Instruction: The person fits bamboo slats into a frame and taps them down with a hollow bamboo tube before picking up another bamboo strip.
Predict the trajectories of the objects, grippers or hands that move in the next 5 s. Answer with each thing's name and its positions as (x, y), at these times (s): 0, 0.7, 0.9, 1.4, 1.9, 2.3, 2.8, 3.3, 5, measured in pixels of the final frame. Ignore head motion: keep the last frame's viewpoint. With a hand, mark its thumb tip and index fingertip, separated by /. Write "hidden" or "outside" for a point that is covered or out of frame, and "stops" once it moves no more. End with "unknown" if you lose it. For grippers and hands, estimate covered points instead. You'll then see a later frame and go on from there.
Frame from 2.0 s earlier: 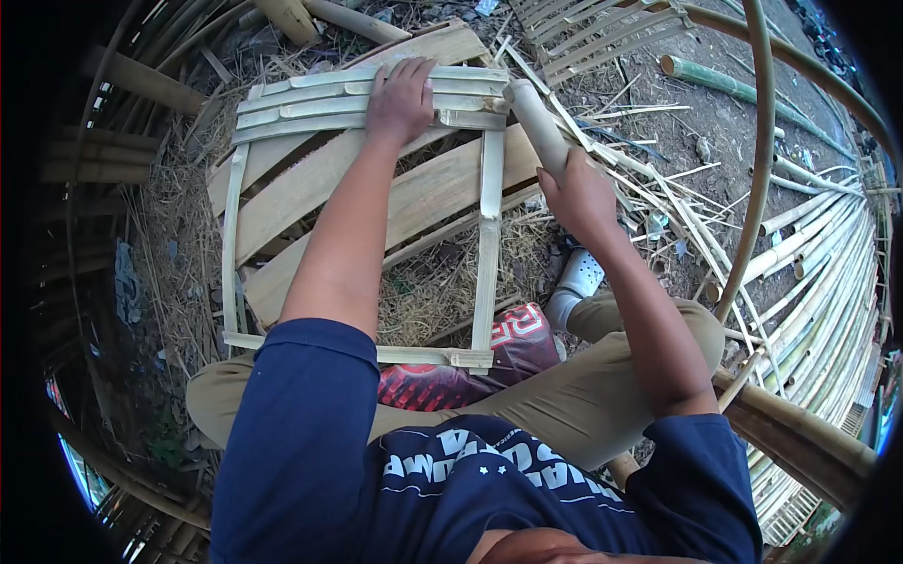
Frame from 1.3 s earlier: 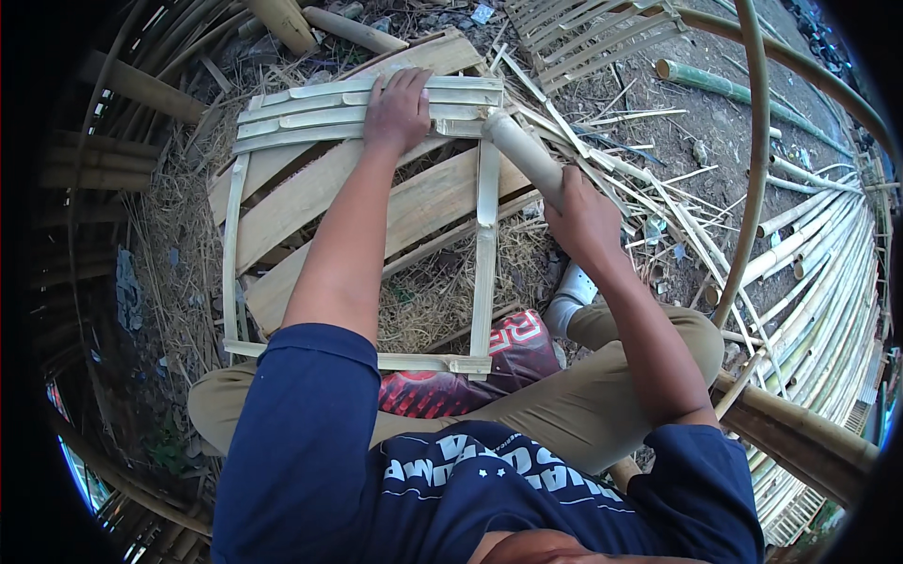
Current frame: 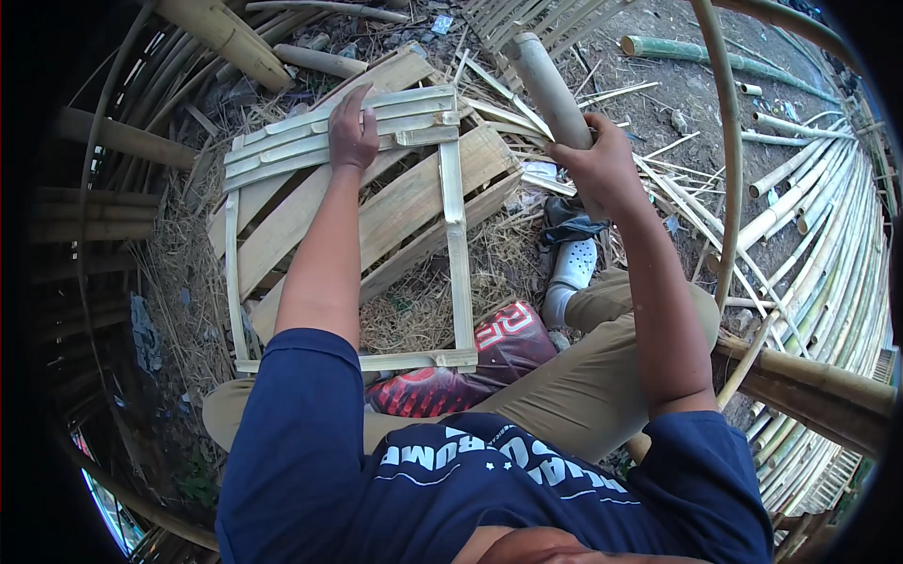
bamboo slat frame: (347, 211) (341, 218) (338, 216) (340, 226) (334, 227) (332, 228) (331, 223) (313, 218) (145, 120)
hollow bamboo tube: (556, 106) (555, 120) (560, 120) (521, 139) (460, 212) (465, 194) (457, 182) (464, 170) hidden
left hand: (368, 109)/(370, 84) (460, 240)/(438, 235) (462, 233)/(442, 232) (437, 217)/(416, 222) (243, 268)/(213, 258) (244, 296)/(236, 275) (241, 288)/(235, 276) (235, 294)/(224, 278) (330, 232)/(320, 225)
right hand: (549, 150)/(571, 126) (536, 144)/(552, 134) (541, 145)/(556, 139) (509, 166)/(525, 156) (448, 246)/(462, 227) (451, 244)/(468, 197) (445, 234)/(467, 184) (447, 218)/(466, 174) unknown

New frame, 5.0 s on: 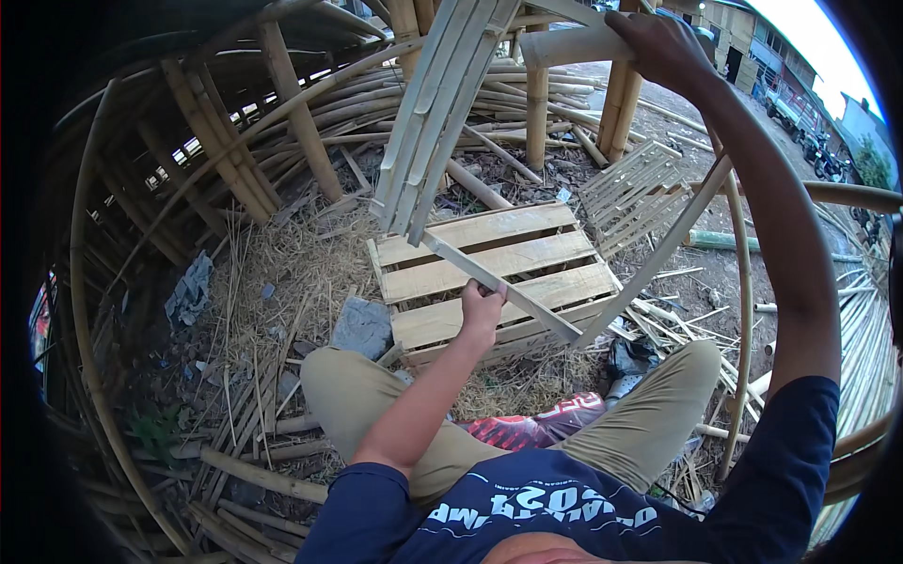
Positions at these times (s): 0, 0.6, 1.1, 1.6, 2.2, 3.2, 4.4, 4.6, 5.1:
bamboo slat frame: (536, 148) (507, 150) (526, 178) (553, 177) (498, 196) (487, 275) (490, 267) stops
hollow bamboo tube: (586, 45) (532, 41) (552, 107) (617, 75) (651, 238) (608, 266) (603, 268) (604, 264) (552, 253)
left hand: (500, 284)/(493, 279) (532, 343)/(551, 324) (456, 98)/(452, 62) (478, 112)/(481, 67) (362, 173)/(342, 155) (393, 290)/(389, 291) (398, 276)/(390, 259) (426, 291)/(425, 269) (463, 313)/(466, 291)
right hand: (635, 52)/(611, 17) outside (572, 51)/(543, 44) (651, 74)/(651, 44) (639, 252)/(637, 239) (597, 289)/(598, 280) (593, 288)/(597, 279) (599, 284)/(607, 271) (565, 271)/(566, 249)

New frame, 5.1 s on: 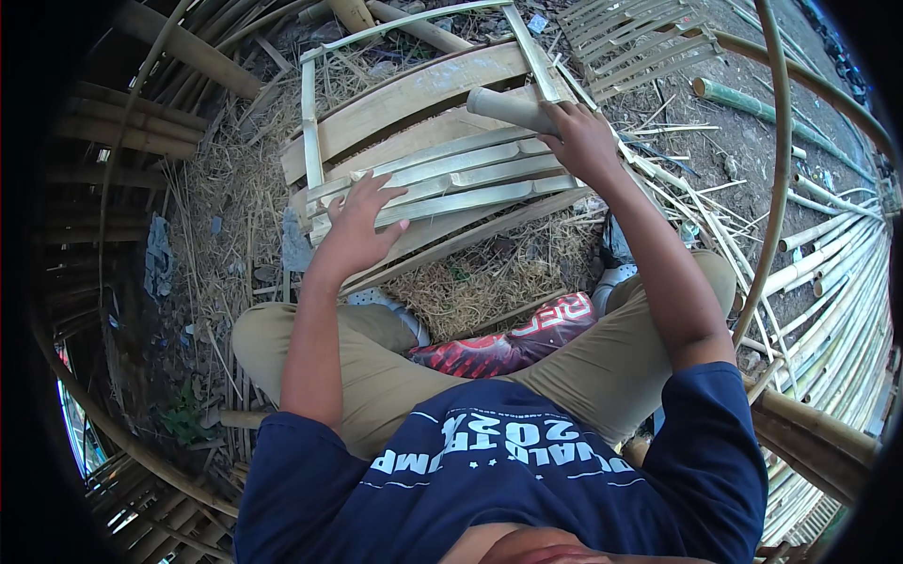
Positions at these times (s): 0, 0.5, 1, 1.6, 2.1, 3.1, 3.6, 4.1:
hollow bamboo tube: (522, 113) (516, 99) (502, 97) stops
black plastic bag: (617, 240) (617, 240) (617, 240) (617, 240) (617, 240) (592, 215) (610, 231) (613, 224)
left hand: (397, 226)/(397, 192) (440, 290)/(450, 273) (445, 298)/(455, 282) (481, 412)/(477, 396) (488, 342)/(487, 328) (454, 205)/(459, 169) (446, 210)/(451, 173) (446, 210)/(450, 173)
right hand: (543, 139)/(543, 106) (542, 122)/(552, 93) (549, 111)/(538, 81) (545, 419)/(554, 399) (601, 335)/(609, 325) (613, 211)/(621, 206) (611, 210)/(617, 216) (610, 218)/(614, 227)

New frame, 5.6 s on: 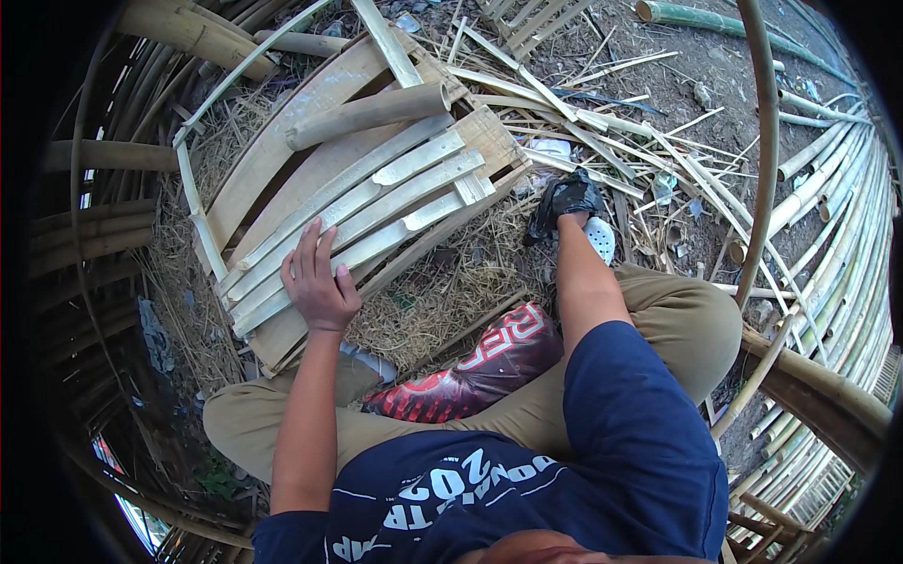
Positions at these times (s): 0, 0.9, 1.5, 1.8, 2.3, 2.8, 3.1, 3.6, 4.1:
bamboo slat frame: (327, 176) (327, 176) (327, 176) (327, 176) (327, 176) (311, 168) (305, 189) (309, 191) (312, 185)
hollow bamboo tube: (370, 114) (370, 114) (370, 114) (370, 114) (370, 114) (370, 114) (370, 114) (369, 141) (337, 140)
black plastic bag: (564, 202) (571, 206) (553, 237) stops
left hand: (341, 266)/(331, 228) (349, 260)/(338, 221) (344, 260)/(331, 227) (358, 246)/(344, 213) (358, 248)/(341, 215) (349, 262)/(337, 216) (339, 296)/(332, 250) (382, 174)/(385, 131) (358, 147)/(367, 99)
right hand: (568, 194)/(577, 200) (572, 202)/(571, 206) (550, 262)/(556, 268) (586, 215)/(600, 209) (511, 147)/(523, 140) (457, 160)/(468, 159) (454, 219)/(461, 212) (480, 145)/(489, 137) (478, 137)/(476, 135)

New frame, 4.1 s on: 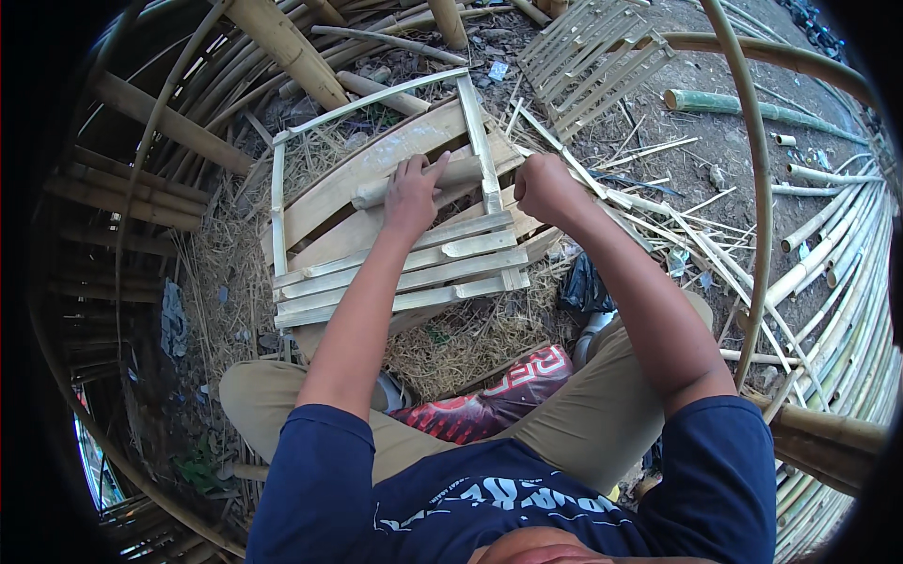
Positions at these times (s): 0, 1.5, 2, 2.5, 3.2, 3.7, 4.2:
hollow bamboo tube: (419, 180) (419, 185) (414, 188) (421, 181) (520, 155) (566, 171) (525, 154)
left hand: (435, 190)/(450, 153) (492, 228)/(489, 214) (496, 219)/(489, 207) (492, 212)/(484, 203) (478, 215)/(476, 208) (488, 216)/(482, 209) (496, 218)/(490, 212)
right hand: (531, 198)/(530, 196) (494, 206)/(498, 204) (479, 195)/(489, 180) (479, 183)/(478, 161) (518, 208)/(507, 195) (544, 212)/(551, 215) (522, 203)/(519, 191)

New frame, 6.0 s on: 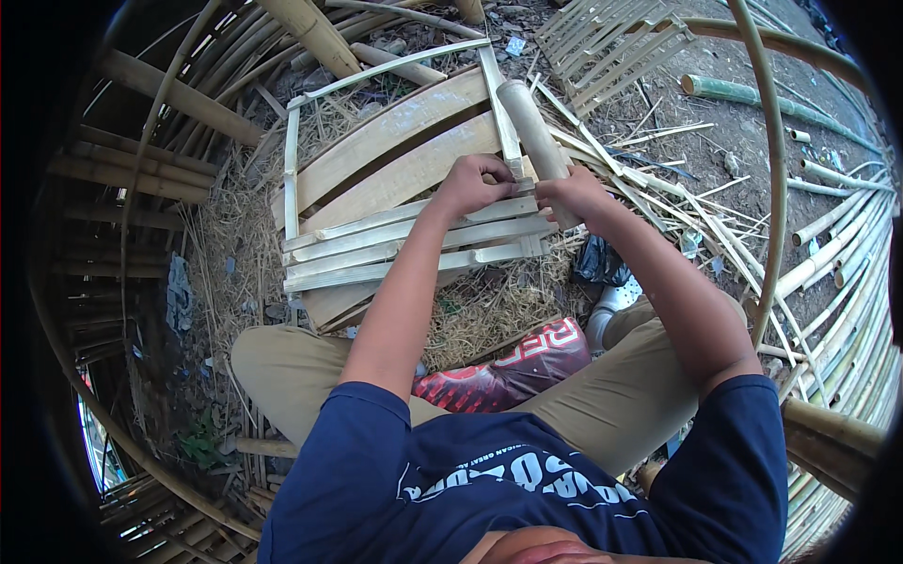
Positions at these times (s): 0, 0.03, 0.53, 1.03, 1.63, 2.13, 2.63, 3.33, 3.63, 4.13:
bamboo slat frame: (406, 183) (406, 183) (406, 183) (406, 183) (407, 178) (393, 170) stops
hollow bamboo tube: (538, 149) (537, 149) (541, 158) (564, 176) (534, 156) (514, 129) (519, 103) (485, 100) (487, 97) (531, 84)
left hand: (515, 189)/(509, 184) (515, 189)/(508, 183) (517, 191)/(512, 184) (517, 191)/(511, 184) (507, 171)/(501, 165) (496, 145)/(490, 139) (499, 148)/(492, 145) (501, 150)/(501, 142) stops
right hand: (536, 191)/(543, 179) (537, 190)/(544, 177) (573, 195)/(581, 167) (584, 223)/(592, 207) (533, 221)/(542, 192) (526, 186)/(533, 159) (520, 161)/(530, 134) (504, 158)/(507, 136) (504, 158)/(507, 136) (539, 143)/(549, 127)

